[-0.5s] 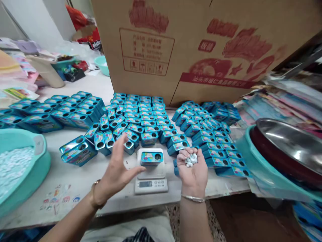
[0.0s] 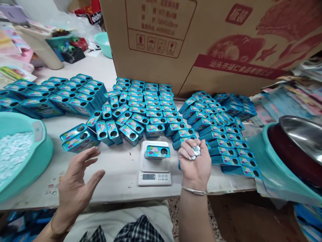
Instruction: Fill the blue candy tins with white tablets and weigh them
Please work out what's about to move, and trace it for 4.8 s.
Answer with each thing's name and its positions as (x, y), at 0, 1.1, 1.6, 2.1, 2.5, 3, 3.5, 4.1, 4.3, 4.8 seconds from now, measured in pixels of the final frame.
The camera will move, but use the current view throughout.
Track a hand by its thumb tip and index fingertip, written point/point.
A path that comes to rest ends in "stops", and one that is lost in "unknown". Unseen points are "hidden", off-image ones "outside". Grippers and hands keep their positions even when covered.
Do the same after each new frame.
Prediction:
handful of white tablets: (196, 151) (186, 155) (188, 155) (192, 156) (202, 165) (210, 168) (192, 151) (177, 143) (179, 141) (195, 147)
blue candy tin: (157, 153) (94, 154) (86, 150) stops
blue candy tin: hidden hidden hidden (84, 108) (121, 116) (159, 151) (157, 150) (156, 149) (159, 149) (155, 151)
blue candy tin: hidden hidden hidden (76, 115) (99, 133) (154, 166) (130, 167) (104, 168) stops
left hand: (103, 167)/(94, 149) (92, 160)/(92, 150) (76, 107)/(72, 84) (76, 118)/(82, 104) (106, 136)/(110, 103) (147, 169)/(159, 150) unknown
right hand: (202, 140)/(201, 145) (185, 142)/(190, 146) (186, 144)/(192, 147) (191, 144)/(195, 148) (205, 151)/(207, 157) (216, 154)/(215, 160) (199, 137)/(197, 144) (191, 126)/(181, 135) (189, 126)/(181, 135) (203, 134)/(200, 141)

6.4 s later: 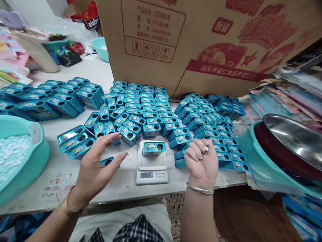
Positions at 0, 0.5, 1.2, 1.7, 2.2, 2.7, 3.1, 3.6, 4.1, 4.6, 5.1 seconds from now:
handful of white tablets: (205, 149) (198, 150) (188, 151) (185, 150) (189, 150) (184, 147) (180, 145) (180, 146) (178, 152) (175, 153) (172, 154)
blue candy tin: (153, 149) (156, 148) (112, 147) stops
blue candy tin: (107, 163) (107, 163) (107, 163) (120, 165) (154, 152) (154, 152) (153, 152) (155, 151) (155, 150) (157, 150) (155, 147)
left hand: (124, 153)/(121, 135) (152, 152)/(154, 134) (112, 152)/(109, 139) (124, 169)/(124, 157) (130, 162)/(100, 129) (111, 171)/(98, 148) (152, 161)/(151, 139) (157, 156)/(161, 143) (156, 155)/(158, 146) (158, 151)/(164, 145) (155, 152)/(161, 146)
right hand: (207, 138)/(209, 146) (200, 139)/(200, 146) (187, 141)/(191, 148) (185, 142)/(187, 148) (193, 142)/(193, 145) (189, 134)/(188, 141) (185, 132)/(185, 138) (186, 131)/(184, 138) (186, 141)/(185, 145) (179, 142)/(179, 145) (177, 143)/(178, 146)

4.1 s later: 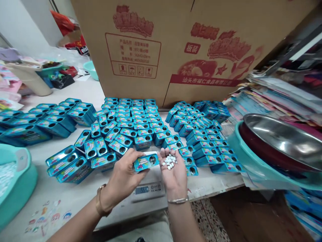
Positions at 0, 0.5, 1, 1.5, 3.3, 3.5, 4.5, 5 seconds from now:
handful of white tablets: (170, 161) (166, 163) (164, 164) (172, 163) hidden (183, 167) (199, 182) (188, 174)
blue candy tin: (146, 162) (148, 161) (146, 159) (148, 158) (84, 180) stops
blue candy tin: hidden hidden hidden hidden (84, 111) (79, 99) (147, 160) (147, 157)
blue candy tin: hidden hidden hidden hidden (79, 116) (71, 106) (147, 177) (110, 196)
blue candy tin: hidden hidden hidden hidden (75, 121) (64, 112) (147, 192) (105, 216)
left hand: (147, 167)/(148, 157) (148, 163)/(153, 156) (145, 164)/(151, 157) (151, 163)/(150, 152) (86, 116)/(85, 110) (70, 115)/(72, 100) (140, 188)/(155, 168) (98, 217)/(113, 189)
right hand: (176, 149)/(175, 153) (170, 151)/(169, 154) (168, 152)/(168, 155) (177, 151)/(177, 154) unknown

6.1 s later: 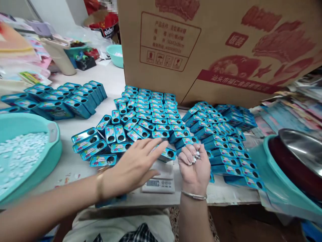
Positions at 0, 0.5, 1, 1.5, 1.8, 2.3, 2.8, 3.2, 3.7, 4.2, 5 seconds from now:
handful of white tablets: (196, 156) (202, 167) (201, 174) (203, 176) (209, 177) (220, 179) (209, 168) (201, 161) (192, 160) (185, 161) (191, 164)
blue candy tin: (167, 153) (135, 153) (130, 158) stops
blue candy tin: (116, 182) (115, 184) (111, 182) (112, 181) (146, 169) (164, 157) (162, 157) (162, 157) (163, 156) (175, 154) (170, 154)
blue candy tin: (112, 199) (112, 199) (111, 200) (113, 201) (148, 191) (166, 177) (114, 193) (119, 190) (115, 190) stops
left hand: (157, 170)/(167, 146) (135, 159)/(136, 152) (108, 204)/(117, 188) (105, 204)/(117, 188) (144, 193)/(150, 179) (161, 179)/(171, 170) (108, 199)/(118, 186) (115, 197)/(126, 181) (158, 166)/(163, 148) (168, 155)/(180, 154) (170, 159)/(171, 149)
right hand: (200, 144)/(200, 150) (205, 154)/(206, 160) (201, 160)/(205, 166) (203, 163)/(206, 168) (213, 164)/(214, 170) (226, 166)/(225, 172) (211, 157)/(212, 162) (206, 148)/(204, 154) (202, 150)/(201, 154) (190, 153)/(191, 154) (197, 156)/(198, 157)

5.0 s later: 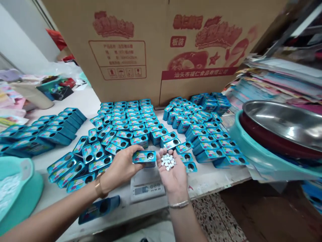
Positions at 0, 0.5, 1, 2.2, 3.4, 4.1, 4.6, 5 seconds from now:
handful of white tablets: (168, 161) (180, 163) (177, 160) (170, 155) (170, 165) (177, 163) (172, 159) (167, 156)
blue candy tin: (144, 158) (140, 163) (140, 163) (149, 160) (81, 190) (53, 199) stops
blue candy tin: (99, 209) (99, 209) (99, 209) (99, 209) (99, 209) (139, 164) (141, 162) (141, 162)
left hand: (144, 162)/(145, 152) (104, 165)/(90, 138) (104, 173)/(100, 149) (147, 155)/(149, 152) (57, 216)/(51, 194) (139, 170)/(140, 158) unknown
right hand: (173, 152)/(172, 153) (179, 150)/(182, 153) (177, 148)/(178, 151) (175, 144)/(175, 146) (171, 153)/(173, 155) (177, 150)/(180, 154) (174, 145)/(174, 149) (169, 143)/(169, 147)

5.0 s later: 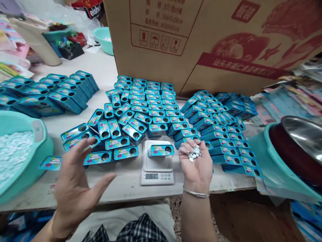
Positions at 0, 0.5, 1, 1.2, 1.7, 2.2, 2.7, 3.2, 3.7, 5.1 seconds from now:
handful of white tablets: (195, 153) (192, 147) (195, 147) (193, 153) (175, 154) (177, 153) (174, 152) (174, 150) (177, 152) (197, 152)
blue candy tin: (161, 151) (163, 150) (162, 150) (161, 152) (175, 148) (178, 150) (176, 151) (176, 144) (181, 153) (161, 153)
left hand: (108, 168)/(76, 140) (167, 160)/(170, 142) (163, 156)/(166, 144) (162, 156)/(167, 146) (170, 145)/(200, 133) (169, 147)/(203, 132) (168, 148)/(200, 131) (167, 148)/(198, 127) (169, 150)/(204, 127) (104, 172)/(94, 149)
right hand: (201, 140)/(200, 144) (201, 132)/(198, 137) (201, 134)/(200, 139) (200, 143)/(199, 145) (179, 142)/(179, 140) (181, 141)/(182, 142) (177, 141)/(179, 142) (178, 141)/(178, 142) (181, 141)/(183, 143) (204, 137)/(203, 139)

